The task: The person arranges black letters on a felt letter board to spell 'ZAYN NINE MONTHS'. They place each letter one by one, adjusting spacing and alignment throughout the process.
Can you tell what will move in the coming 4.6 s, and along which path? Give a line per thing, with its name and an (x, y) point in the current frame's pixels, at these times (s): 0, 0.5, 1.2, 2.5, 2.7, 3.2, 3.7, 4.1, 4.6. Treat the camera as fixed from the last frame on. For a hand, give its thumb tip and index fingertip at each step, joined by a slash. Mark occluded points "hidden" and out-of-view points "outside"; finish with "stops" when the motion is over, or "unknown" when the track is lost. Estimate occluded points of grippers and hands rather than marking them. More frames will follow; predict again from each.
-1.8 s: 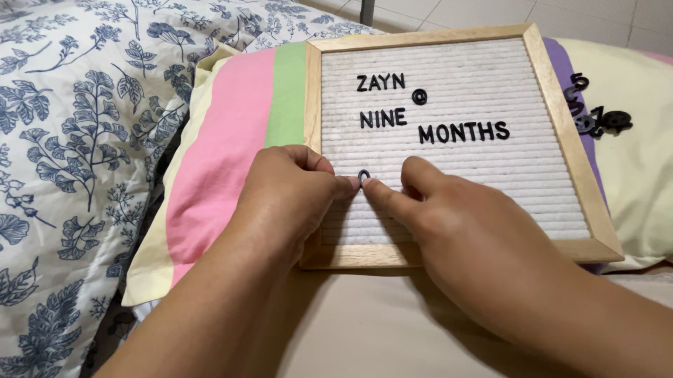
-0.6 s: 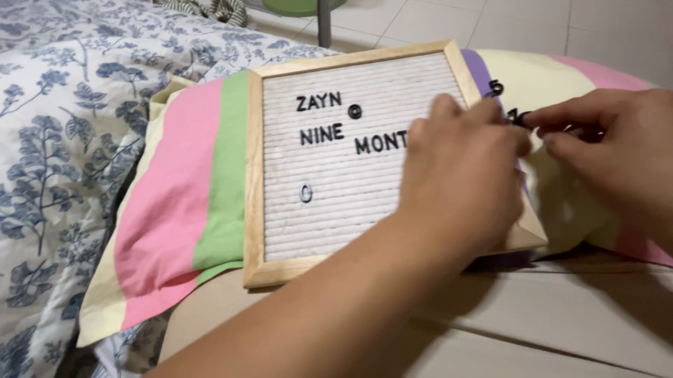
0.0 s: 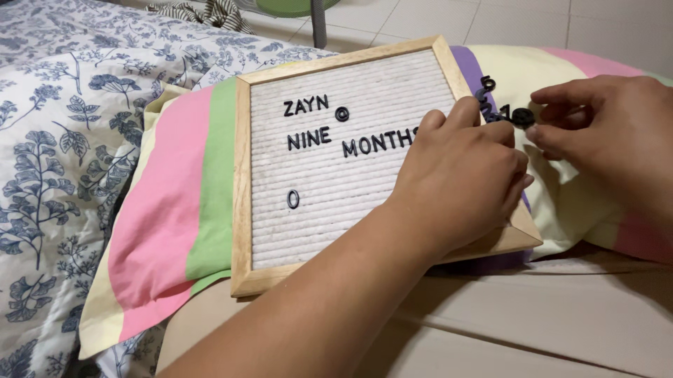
black plastic number 5: (488, 84) (488, 84) (488, 84) (488, 84) (488, 84) hidden hidden hidden (388, 225)
black plastic number 0: hidden hidden (487, 123) (487, 123) (487, 123) (490, 115) (474, 148) (457, 182) (418, 237)
left hand: (523, 181)/(503, 181) (513, 181)/(508, 179) (473, 147)/(471, 146) (405, 172)/(403, 174) (441, 129)/(442, 134) (481, 92)/(476, 89) (489, 83)/(481, 80) (413, 159)/(413, 154) (383, 214)/(378, 202)
right hand: (533, 132)/(535, 100) (493, 132)/(488, 75) (513, 122)/(507, 111) (520, 142)/(508, 126) (548, 127)/(538, 115) (500, 134)/(504, 116) (489, 125)/(493, 118) (469, 183)/(469, 180) (474, 190)/(472, 185)

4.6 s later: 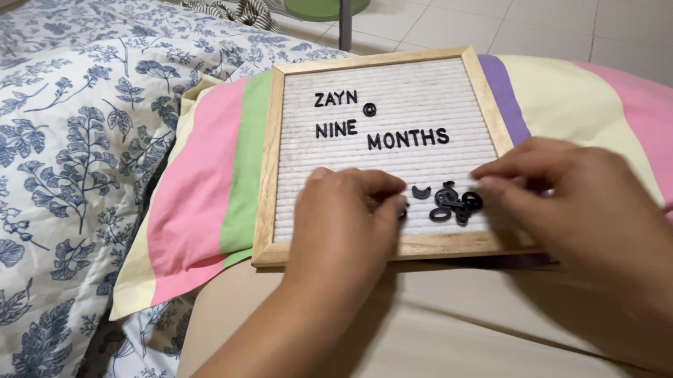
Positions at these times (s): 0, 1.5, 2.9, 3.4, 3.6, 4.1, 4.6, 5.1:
wood-framed felt letter board: (389, 154) (357, 161) (366, 159) (366, 159) (360, 162) (398, 141) (401, 154) (405, 153)
left hand: (399, 201)/(395, 190) (252, 195)/(235, 174) (332, 150)/(336, 135) (286, 173)/(284, 161) (244, 169)/(237, 147) (278, 143)/(272, 114) (290, 153)/(280, 121) (289, 156)/(280, 129)
right hand: (488, 184)/(486, 180) (490, 127)/(490, 112) (462, 148)/(458, 131) (487, 147)/(485, 136) (478, 149)/(478, 141) (520, 136)/(522, 128) (524, 153)/(532, 142) (526, 154)/(537, 143)

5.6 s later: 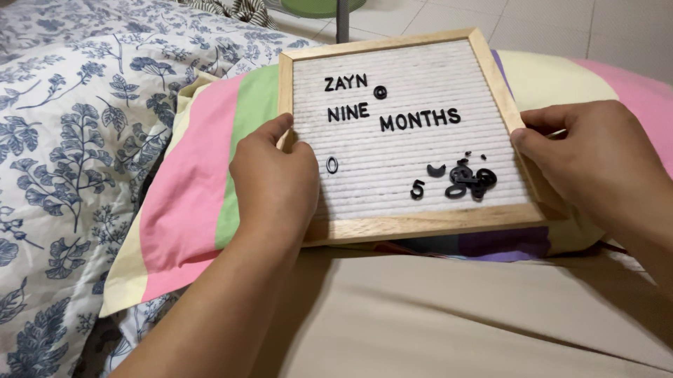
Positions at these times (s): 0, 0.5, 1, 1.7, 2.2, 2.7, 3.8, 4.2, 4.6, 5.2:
black plastic number 5: (417, 190) (417, 190) (420, 191) (418, 161) (493, 117) (508, 168) hidden hidden (513, 174) hidden
black plastic number 1: hidden hidden hidden hidden (442, 188) (440, 185) (442, 169) (407, 178) (378, 185) (374, 186)
left hand: (294, 140)/(283, 117) (374, 196)/(374, 182) (411, 203)/(406, 197) (417, 170)/(408, 170) (413, 189)/(410, 180) (435, 189)/(437, 180) (436, 176)/(432, 183) (384, 180)/(384, 185) (334, 189)/(335, 182) (343, 176)/(333, 169)
right hand: (521, 138)/(528, 126) (498, 162)/(498, 137) (461, 174)/(455, 158) (441, 143)/(430, 157) (498, 101)/(491, 114) (520, 157)/(520, 162) (455, 156)/(446, 163) (402, 167)/(404, 174) (374, 174)/(382, 168) (381, 172)/(383, 165)

